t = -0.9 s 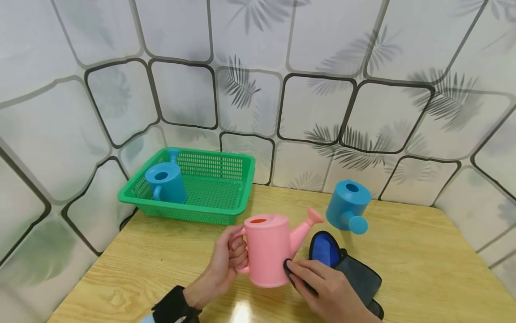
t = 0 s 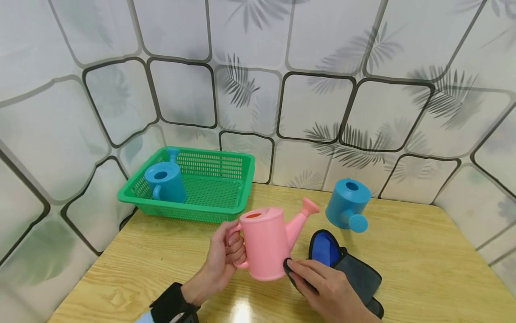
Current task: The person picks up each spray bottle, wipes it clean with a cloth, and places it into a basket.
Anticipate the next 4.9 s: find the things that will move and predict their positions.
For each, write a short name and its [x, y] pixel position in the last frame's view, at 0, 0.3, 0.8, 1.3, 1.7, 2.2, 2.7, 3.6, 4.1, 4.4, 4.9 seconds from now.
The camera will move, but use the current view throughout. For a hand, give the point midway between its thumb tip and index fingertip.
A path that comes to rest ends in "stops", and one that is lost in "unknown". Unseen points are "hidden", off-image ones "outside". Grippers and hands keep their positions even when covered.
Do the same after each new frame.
pink watering can: [265, 244] [271, 252] [278, 263] [275, 259] [270, 250] [266, 245] [274, 256] [273, 255] [274, 259] [275, 249] [270, 231]
dark grey and blue cloth: [343, 272] [344, 270] [344, 270] [345, 270] [345, 269] [343, 268] [328, 279] [334, 273] [326, 280] [330, 276] [332, 275]
left hand: [234, 232] [240, 237] [248, 243] [245, 241] [237, 235] [233, 233] [241, 240] [240, 239] [242, 242] [242, 241] [239, 235]
right hand: [289, 273] [291, 267] [303, 251] [303, 251] [296, 262] [298, 263] [311, 236] [300, 250] [314, 236] [322, 229] [310, 239]

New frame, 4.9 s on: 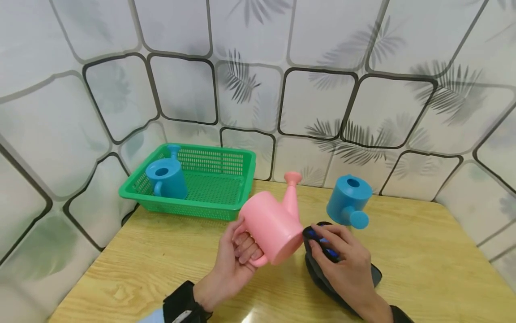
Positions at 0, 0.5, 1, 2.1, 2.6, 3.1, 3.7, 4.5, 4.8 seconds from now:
dark grey and blue cloth: [332, 271] [340, 266] [340, 264] [326, 273] [334, 266] [340, 266] [339, 266] [324, 274] [325, 275]
right hand: [311, 236] [286, 261] [289, 257] [308, 241] [295, 254] [281, 274] [286, 268] [306, 246] [306, 246]

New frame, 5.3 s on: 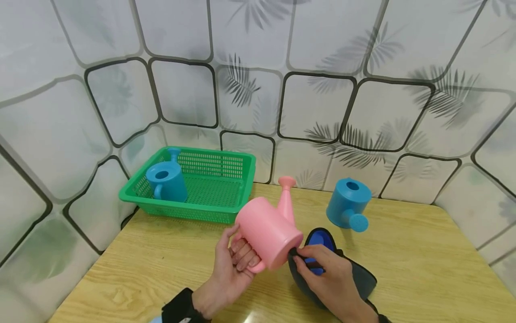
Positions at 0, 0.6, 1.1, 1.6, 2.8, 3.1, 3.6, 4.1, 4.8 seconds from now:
pink watering can: [268, 232] [269, 232] [267, 233] [268, 234] [275, 268] [272, 263] [284, 260] stops
dark grey and blue cloth: [334, 269] [339, 269] [336, 269] [324, 278] [347, 272] [359, 253] [353, 278] [344, 280] [331, 241]
left hand: [236, 237] [236, 236] [233, 237] [233, 239] [252, 259] [252, 258] [264, 259] stops
right hand: [295, 258] [281, 275] [290, 267] [304, 251] [353, 201] [355, 187] [308, 237] [303, 255] [299, 275]

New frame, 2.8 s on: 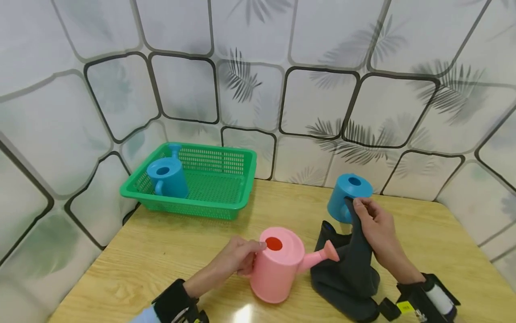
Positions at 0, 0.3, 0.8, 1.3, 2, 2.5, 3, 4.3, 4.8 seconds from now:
pink watering can: [277, 265] [273, 259] [286, 256] [286, 256] [283, 254] [286, 259] [290, 264] [284, 258] [295, 270]
dark grey and blue cloth: [348, 269] [360, 251] [354, 275] [345, 277] [332, 238] [334, 259] [332, 257] [324, 239] [329, 260]
left hand: [253, 256] [253, 255] [265, 256] [266, 258] [262, 257] [264, 264] [266, 271] [263, 270] [269, 292]
right hand: [355, 198] [357, 184] [310, 234] [304, 252] [300, 272] [308, 260] [306, 247] [305, 276] [304, 241]

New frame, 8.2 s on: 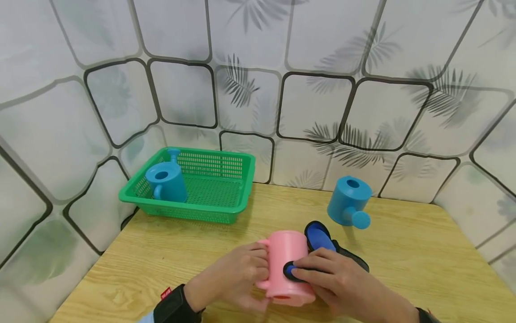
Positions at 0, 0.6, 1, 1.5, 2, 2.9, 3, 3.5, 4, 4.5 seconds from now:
pink watering can: [289, 267] [285, 261] [287, 266] [296, 278] [293, 272] [284, 258] [284, 258] [285, 259] [288, 264] [289, 267]
dark grey and blue cloth: [324, 249] [327, 250] [326, 250] [326, 263] [333, 269] [326, 248] [326, 248] [324, 247] [327, 264] [334, 269]
left hand: [265, 291] [263, 287] [264, 291] [272, 302] [266, 294] [262, 283] [262, 282] [260, 283] [263, 289] [263, 291]
right hand: [298, 281] [296, 294] [295, 289] [305, 252] [310, 242] [297, 284] [299, 287] [300, 280] [308, 255] [311, 243]

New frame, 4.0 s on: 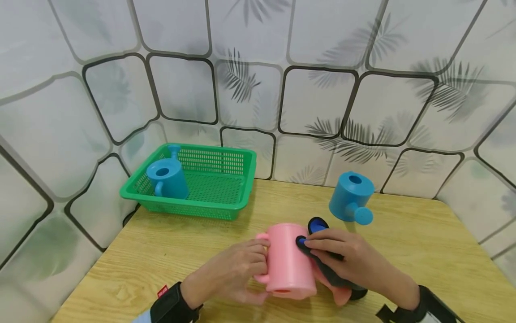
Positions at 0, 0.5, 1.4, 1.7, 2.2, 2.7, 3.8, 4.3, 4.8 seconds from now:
pink watering can: [289, 261] [291, 264] [285, 251] [284, 249] [284, 249] [289, 260] [286, 256] stops
dark grey and blue cloth: [329, 261] [336, 266] [325, 242] [326, 244] [325, 242] [333, 262] [328, 250] [333, 251] [330, 255]
left hand: [265, 285] [265, 288] [260, 273] [259, 271] [260, 272] [264, 279] [261, 277] stops
right hand: [310, 252] [313, 240] [305, 271] [304, 282] [306, 270] [316, 244] [314, 262] [311, 286] [323, 252]

